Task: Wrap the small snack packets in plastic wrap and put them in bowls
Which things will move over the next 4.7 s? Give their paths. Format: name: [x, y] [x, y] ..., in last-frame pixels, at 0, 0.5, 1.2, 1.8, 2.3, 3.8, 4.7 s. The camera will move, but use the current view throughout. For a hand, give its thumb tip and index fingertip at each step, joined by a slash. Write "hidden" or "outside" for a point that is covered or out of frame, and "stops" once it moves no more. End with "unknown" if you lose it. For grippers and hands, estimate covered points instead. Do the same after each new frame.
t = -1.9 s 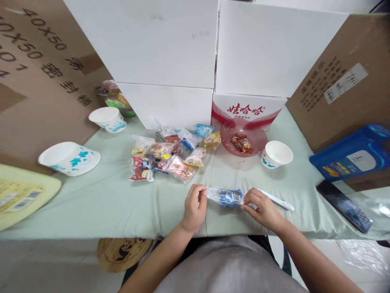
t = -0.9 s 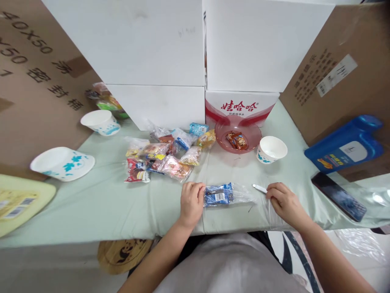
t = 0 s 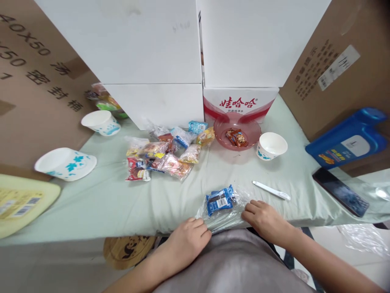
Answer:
blue snack packets: [220, 200] [218, 198] [218, 198] [218, 198] [218, 198] [229, 188] [239, 143]
clear plastic wrap sheet: [223, 211] [221, 212] [222, 211] [221, 214] [220, 212] [235, 200] [230, 192]
left hand: [209, 234]/[205, 242] [193, 220]/[202, 206] [202, 223]/[206, 205] [203, 209]/[205, 213] [201, 203]/[205, 203] [212, 211]/[208, 179] [212, 195]/[210, 177]
right hand: [248, 216]/[251, 223] [245, 216]/[244, 202] [244, 204]/[242, 202] [245, 192]/[243, 195] [239, 198]/[236, 200] [255, 181]/[253, 163] [247, 149]/[238, 140]

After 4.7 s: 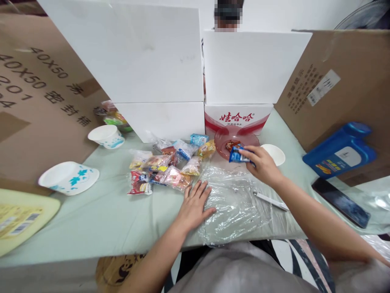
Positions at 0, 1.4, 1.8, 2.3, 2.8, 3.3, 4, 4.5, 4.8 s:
clear plastic wrap sheet: [232, 203] [237, 205] [241, 213] [240, 206] [242, 211] [233, 219] [232, 219] [234, 216] [232, 215]
left hand: [213, 207]/[211, 189] [208, 261]/[212, 235] [206, 242]/[211, 244] [216, 203]/[217, 204] [211, 201]/[211, 205] [233, 198]/[238, 198] [263, 197]/[262, 191] [264, 183]/[265, 178] [260, 189]/[264, 190]
right hand: [247, 161]/[238, 152] [275, 223]/[275, 225] [290, 235]/[285, 236] [276, 207]/[268, 206] [280, 203]/[273, 202] [268, 220]/[262, 221] stops

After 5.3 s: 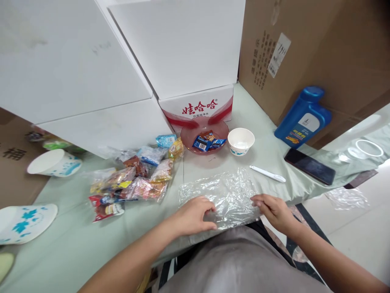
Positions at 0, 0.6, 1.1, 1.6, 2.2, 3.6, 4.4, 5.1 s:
clear plastic wrap sheet: [219, 201] [216, 199] [209, 195] [210, 194] [209, 198] [218, 188] [222, 191] [224, 188]
left hand: [216, 225]/[215, 215] [187, 201]/[188, 199] [176, 187]/[175, 185] [190, 231]/[175, 212] [179, 219]/[179, 222] [195, 197]/[201, 185] [204, 217]/[203, 188] [188, 217]/[193, 214]
right hand: [258, 203]/[251, 202] [250, 180]/[247, 187] [236, 171]/[237, 172] [236, 172]/[237, 172] [233, 173]/[236, 173] [243, 185]/[243, 186] [251, 198]/[249, 201] [261, 182]/[261, 183]

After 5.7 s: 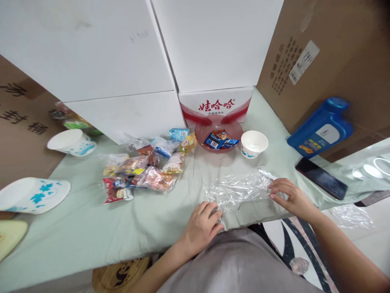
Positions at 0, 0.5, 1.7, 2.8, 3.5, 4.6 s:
clear plastic wrap sheet: [238, 190] [230, 196] [234, 196] [230, 192] [225, 196] [223, 190]
left hand: [220, 223]/[221, 214] [203, 212]/[207, 212] [204, 214]/[212, 208] [199, 187]/[200, 182] [235, 225]/[239, 207] [228, 223]/[230, 221]
right hand: [271, 195]/[272, 196] [258, 193]/[252, 187] [264, 192]/[259, 186] [260, 188]/[260, 185] [264, 219]/[253, 210] [226, 195]/[218, 186]

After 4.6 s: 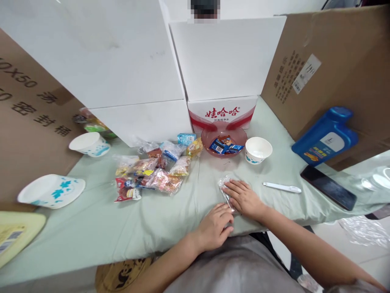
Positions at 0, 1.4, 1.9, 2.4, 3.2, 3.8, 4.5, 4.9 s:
clear plastic wrap sheet: [227, 194] [224, 185] [227, 183] [258, 152] stops
yellow snack packet: [180, 167] [180, 167] [180, 167] [180, 167] [186, 165] [224, 197] [223, 196] [219, 198]
clear plastic wrap sheet: [180, 166] [180, 166] [180, 166] [180, 166] [186, 165] [226, 195] [224, 194] [219, 200]
left hand: [231, 228]/[233, 226] [219, 199]/[227, 189] [218, 198]/[224, 191] [220, 198]/[224, 192] [183, 176]/[186, 174] [210, 201]/[214, 198] [213, 202]/[215, 197] [214, 203]/[216, 201]
right hand: [230, 200]/[222, 190] [225, 178]/[225, 178] [233, 187]/[227, 186] [257, 156]/[255, 154] [272, 188]/[270, 182] [244, 195]/[238, 187] [249, 193]/[246, 185] [224, 199]/[218, 198]

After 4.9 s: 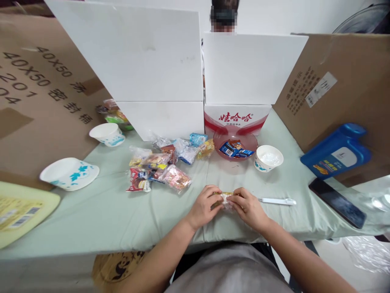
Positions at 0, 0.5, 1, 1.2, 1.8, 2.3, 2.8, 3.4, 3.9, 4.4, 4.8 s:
yellow snack packet: [226, 199] [231, 191] [238, 195] [237, 196] [244, 196] [241, 197] [236, 203] [261, 146] [247, 144] stops
clear plastic wrap sheet: [227, 202] [236, 192] [235, 195] [229, 198] [244, 192] [240, 190] [235, 214] [240, 208] [227, 204] [229, 208] [226, 211]
left hand: [223, 204]/[224, 202] [208, 190]/[208, 192] [221, 204]/[225, 195] [210, 191]/[213, 192] [231, 214]/[239, 208] [225, 193]/[229, 193] [228, 239]/[226, 237] [219, 207]/[219, 199] [212, 200]/[209, 186] [211, 246]/[218, 225] [197, 218]/[198, 221]
right hand: [232, 201]/[226, 199] [265, 190]/[262, 192] [251, 201]/[249, 188] [253, 192]/[248, 192] [267, 182]/[264, 178] [253, 187]/[247, 185] [239, 216]/[237, 194] [257, 152]/[267, 141] [240, 229]/[236, 210] [265, 232]/[257, 236] [260, 209]/[253, 209]

